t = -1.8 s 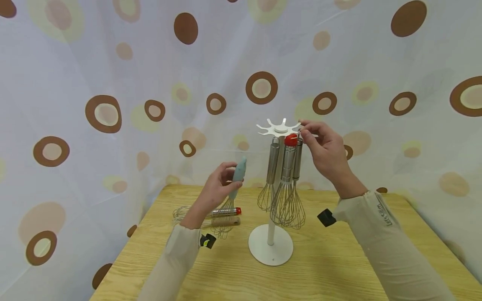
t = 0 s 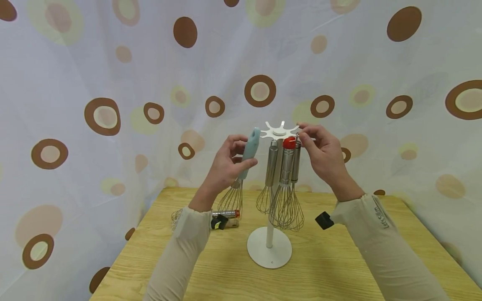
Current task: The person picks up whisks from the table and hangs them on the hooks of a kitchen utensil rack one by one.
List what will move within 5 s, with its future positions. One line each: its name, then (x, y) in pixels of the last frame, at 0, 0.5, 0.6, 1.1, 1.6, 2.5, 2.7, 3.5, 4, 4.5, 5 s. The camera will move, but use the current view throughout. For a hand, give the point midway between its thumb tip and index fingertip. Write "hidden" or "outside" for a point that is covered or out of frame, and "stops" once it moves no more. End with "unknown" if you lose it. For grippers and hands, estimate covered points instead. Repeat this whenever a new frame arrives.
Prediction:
whisk with light blue handle: (242, 173) (247, 177) (247, 177) (256, 178) (260, 181) (280, 188) stops
white utensil rack with hooks: (272, 203) (272, 203) (272, 203) (273, 203) (274, 205) (275, 205) (276, 205) (275, 205) (282, 205) stops
left hand: (258, 151) (262, 153) (263, 153) (265, 154) (265, 160) (241, 193) (239, 202) (235, 216) stops
right hand: (303, 136) (303, 136) (303, 136) (303, 135) (305, 135) (309, 136) (308, 142) (305, 140) (315, 137) stops

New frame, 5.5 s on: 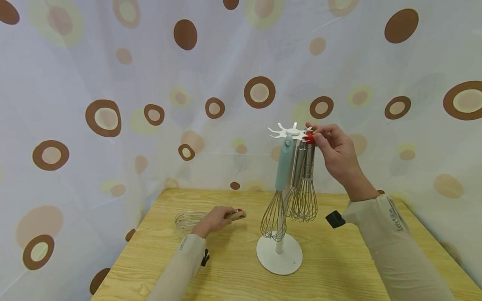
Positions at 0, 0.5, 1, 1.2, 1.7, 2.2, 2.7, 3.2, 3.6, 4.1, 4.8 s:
whisk with wooden handle: (212, 222) (220, 217) (225, 209) (228, 204) (237, 192) (245, 179) (254, 169) (257, 168) (260, 169) (260, 170) (269, 173)
left hand: (241, 215) (245, 207) (246, 194) (246, 188) (253, 175) (259, 160) (267, 150) (271, 148) (272, 150) (271, 151) (276, 157)

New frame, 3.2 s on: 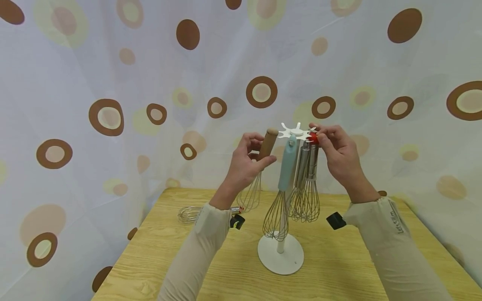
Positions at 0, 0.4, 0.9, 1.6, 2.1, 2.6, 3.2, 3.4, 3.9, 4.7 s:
whisk with wooden handle: (260, 167) (264, 169) (264, 170) (274, 172) (279, 174) stops
left hand: (273, 148) (274, 150) (273, 151) (278, 157) (255, 174) (239, 199) (237, 204) (236, 204) (237, 207) (237, 213)

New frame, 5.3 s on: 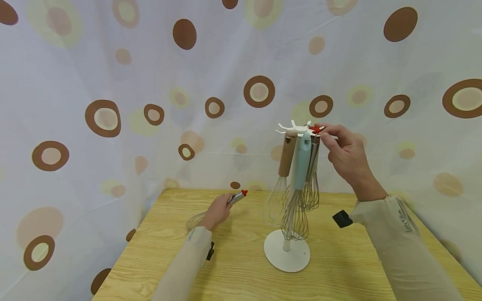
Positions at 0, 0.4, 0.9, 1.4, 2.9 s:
small steel whisk with red tip: (220, 208) (234, 191) (246, 174) (256, 168) (273, 167)
left hand: (240, 197) (247, 177) (256, 160) (269, 153) (282, 154)

